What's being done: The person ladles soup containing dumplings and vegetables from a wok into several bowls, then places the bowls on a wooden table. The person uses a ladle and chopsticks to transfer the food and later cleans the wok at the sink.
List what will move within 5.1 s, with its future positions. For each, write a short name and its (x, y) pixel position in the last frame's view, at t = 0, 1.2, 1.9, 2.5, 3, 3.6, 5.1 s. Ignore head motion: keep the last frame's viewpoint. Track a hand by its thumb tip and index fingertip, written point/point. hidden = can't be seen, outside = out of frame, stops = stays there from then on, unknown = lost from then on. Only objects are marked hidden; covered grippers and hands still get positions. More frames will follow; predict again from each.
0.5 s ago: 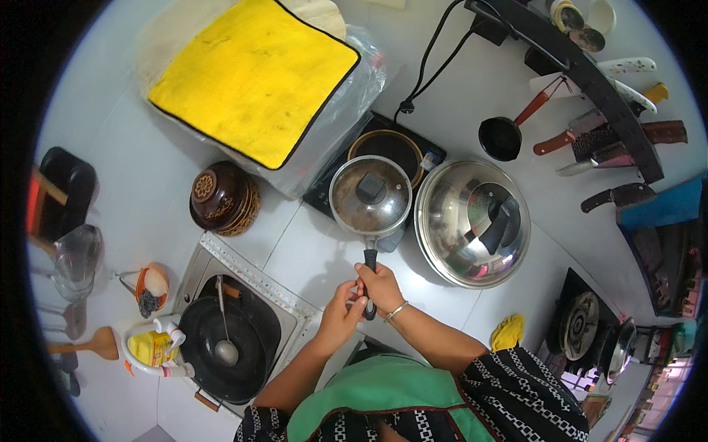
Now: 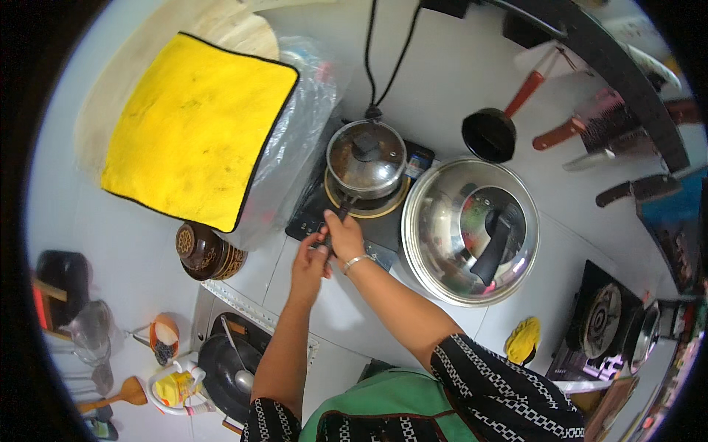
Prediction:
small steel saucepan with glass lid: (366, 160) outside hidden hidden hidden hidden hidden
white ceramic pot of chili oil: hidden (634, 363) (634, 363) (633, 371) (613, 427) outside outside
small metal spoon: hidden hidden (639, 367) (637, 372) (617, 434) hidden outside
left hand: (323, 248)/(320, 237) (545, 439)/(544, 438) (630, 367)/(626, 361) (632, 373)/(633, 360) (616, 425)/(618, 416) outside outside
right hand: (328, 212)/(326, 224) outside/(547, 435) (619, 395)/(618, 391) (626, 378)/(627, 375) (613, 435)/(614, 433) outside outside

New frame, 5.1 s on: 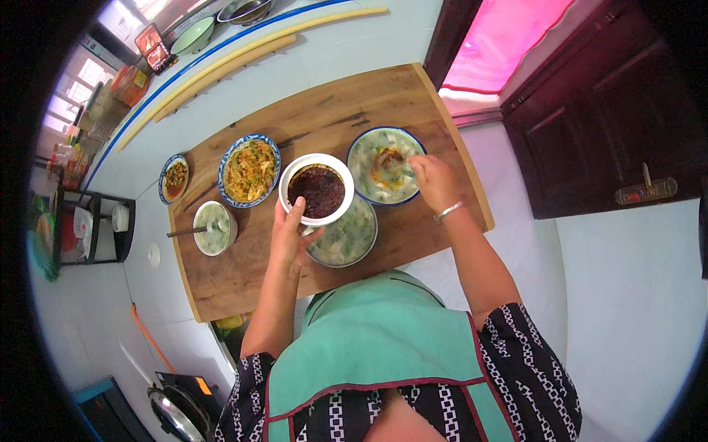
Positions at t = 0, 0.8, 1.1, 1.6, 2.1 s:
white ceramic pot of chili oil: (316, 189) (273, 200) (217, 228) (182, 260) (182, 282)
small metal spoon: (402, 164) (263, 212) (224, 224) (183, 238) (204, 229)
left hand: (299, 199)/(295, 190) (258, 210)/(255, 195) (206, 239)/(206, 227) (177, 274)/(177, 267) (176, 294)/(180, 289)
right hand: (416, 164)/(413, 162) (286, 218)/(283, 210) (223, 257)/(220, 249) (202, 215)/(203, 219) (216, 227)/(219, 224)

